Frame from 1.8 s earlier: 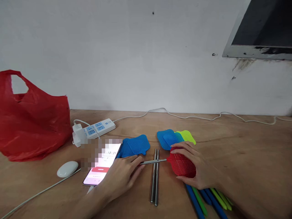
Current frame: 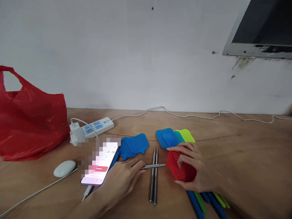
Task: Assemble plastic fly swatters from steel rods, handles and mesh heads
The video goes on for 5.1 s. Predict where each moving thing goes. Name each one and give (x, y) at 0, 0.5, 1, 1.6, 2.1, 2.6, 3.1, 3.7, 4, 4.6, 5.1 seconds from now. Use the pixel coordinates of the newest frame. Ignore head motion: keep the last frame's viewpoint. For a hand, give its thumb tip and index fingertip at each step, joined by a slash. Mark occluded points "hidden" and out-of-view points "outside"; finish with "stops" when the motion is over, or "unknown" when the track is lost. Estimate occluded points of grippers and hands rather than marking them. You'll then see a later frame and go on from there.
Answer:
red mesh swatter head: (181, 166) (182, 163) (177, 146) (189, 150) (197, 146) (199, 140) (197, 140) (194, 140) (188, 143) stops
steel rod with red handle: (144, 167) (144, 166) (141, 163) (152, 178) (156, 174) (156, 169) (155, 167) stops
left hand: (143, 168)/(142, 172) (143, 167)/(142, 171) (143, 164)/(142, 171) (159, 180)/(152, 188) (157, 178)/(147, 191) (153, 175)/(145, 187) (153, 172)/(146, 184) stops
right hand: (178, 177)/(182, 169) (175, 173)/(177, 166) (199, 169)/(200, 186) (169, 162)/(166, 163) (177, 156)/(175, 157) (187, 143)/(180, 146) (185, 143)/(183, 150) (187, 142)/(187, 146) (181, 146)/(179, 151) (182, 145)/(180, 152) (181, 147)/(180, 155)

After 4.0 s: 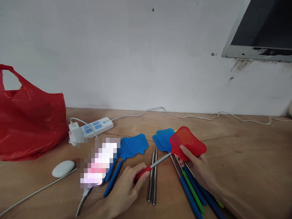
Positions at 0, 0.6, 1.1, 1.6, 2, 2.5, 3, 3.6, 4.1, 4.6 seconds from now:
red mesh swatter head: (187, 144) (187, 143) (188, 143) (189, 143) (191, 144) (195, 137) (186, 127) (173, 133) stops
steel rod with red handle: (152, 166) (152, 165) (152, 165) (152, 166) (154, 168) (159, 167) (184, 175) (199, 174) (195, 167) (190, 160)
left hand: (150, 171)/(146, 182) (151, 170)/(145, 183) (151, 171)/(145, 184) (151, 171)/(145, 183) (154, 172)/(148, 187) (153, 177)/(148, 189) (152, 173)/(149, 188) (151, 175)/(145, 189) (138, 164)/(136, 172) (134, 163)/(131, 170)
right hand: (180, 146)/(178, 151) (181, 145)/(179, 152) (180, 148)/(179, 155) (180, 148)/(178, 156) (174, 154)/(169, 154) (179, 148)/(175, 149) (183, 142)/(180, 146) (180, 148)/(182, 148) (175, 156)/(169, 153) (167, 178)/(154, 172)

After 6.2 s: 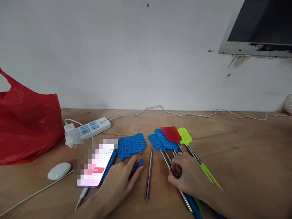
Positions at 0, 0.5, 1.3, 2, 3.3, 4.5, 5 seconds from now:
steel rod: (180, 190) (174, 153) (170, 158) (168, 160) (182, 149) (172, 156) (168, 169)
blue plastic handle: (135, 170) (140, 172) (143, 180) (142, 179) (199, 186) (200, 189) (212, 197)
blue mesh swatter head: (136, 143) (136, 143) (136, 143) (136, 143) (135, 144) (138, 156) (140, 153)
left hand: (140, 167)/(137, 168) (143, 172)/(142, 177) (147, 179)/(143, 185) (147, 179)/(145, 181) (142, 168)/(142, 150) (140, 165)/(135, 146) (144, 164)/(136, 145)
right hand: (172, 171)/(177, 176) (177, 147)/(174, 151) (177, 147)/(169, 153) (172, 156)/(170, 158) (181, 142)/(178, 153) (170, 152)/(164, 158) (168, 168)/(165, 179)

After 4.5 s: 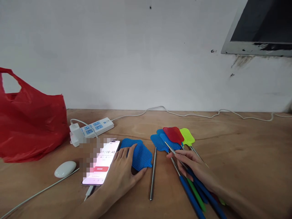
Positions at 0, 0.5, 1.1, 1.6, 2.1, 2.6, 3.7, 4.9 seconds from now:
steel rod: (175, 155) (171, 168) (170, 169) (169, 170) (169, 172) (170, 174) (169, 176) (171, 157)
blue plastic handle: (203, 189) (215, 196) (214, 196) (212, 197) (212, 198) (212, 202) (215, 205) (154, 174)
blue mesh swatter head: (141, 156) (143, 153) (143, 152) (141, 152) (139, 154) (141, 156) (141, 159) (196, 135)
left hand: (143, 165)/(138, 145) (147, 163)/(139, 145) (146, 162)/(140, 144) (145, 164)/(135, 139) (140, 158)/(133, 138) (140, 160)/(134, 140) (141, 156)/(135, 142) (155, 177)/(146, 188)
right hand: (173, 152)/(167, 158) (171, 168)/(168, 178) (170, 170)/(166, 181) (168, 174)/(166, 183) (168, 178)/(167, 185) (167, 178)/(170, 192) (166, 178)/(175, 194) (177, 151)/(174, 149)

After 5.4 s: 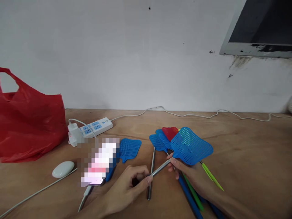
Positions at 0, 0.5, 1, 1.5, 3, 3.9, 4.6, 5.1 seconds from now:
steel rod: (162, 166) (162, 165) (164, 162) (164, 159) (189, 157) (185, 161) (182, 160) (182, 160)
blue plastic handle: (140, 182) (137, 180) (136, 180) (136, 177) (195, 194) (201, 193) stops
blue plastic handle: (111, 170) (111, 170) (111, 170) (111, 170) (111, 170) (111, 170) (120, 162) (126, 156)
blue mesh swatter head: (191, 146) (193, 143) (192, 139) (190, 136) (181, 123) (172, 138) stops
left hand: (156, 177)/(146, 188) (155, 175)/(148, 187) (155, 174)/(147, 186) (153, 172)/(150, 187) (152, 172)/(150, 191) (141, 168)/(141, 154) (133, 165)/(138, 155) (127, 166)/(135, 161)
right hand: (171, 157)/(168, 158) (175, 154)/(172, 156) (178, 149)/(176, 150) (184, 141)/(184, 148) (185, 138)/(186, 146) (178, 146)/(181, 147) (178, 147)/(179, 151) (176, 149)/(177, 154)

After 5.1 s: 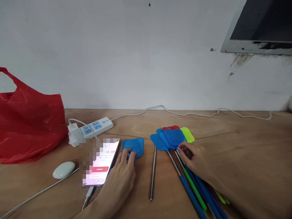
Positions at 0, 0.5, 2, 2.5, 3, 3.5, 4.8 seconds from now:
steel rod: (153, 173) (153, 173) (163, 176) (172, 160) (169, 168) (177, 159) (175, 157)
blue plastic handle: (128, 156) (144, 170) (145, 188) (144, 181) (145, 180) (151, 180) (148, 178)
left hand: (129, 167)/(136, 162) (142, 172)/(153, 163) (148, 193)/(150, 192) (153, 182)/(148, 192) (152, 180)/(151, 187) stops
right hand: (179, 149)/(179, 153) (177, 151)/(179, 156) (172, 157)/(171, 173) (185, 145)/(180, 152) (175, 161)/(169, 167) (183, 148)/(177, 155) (180, 149)/(174, 153)

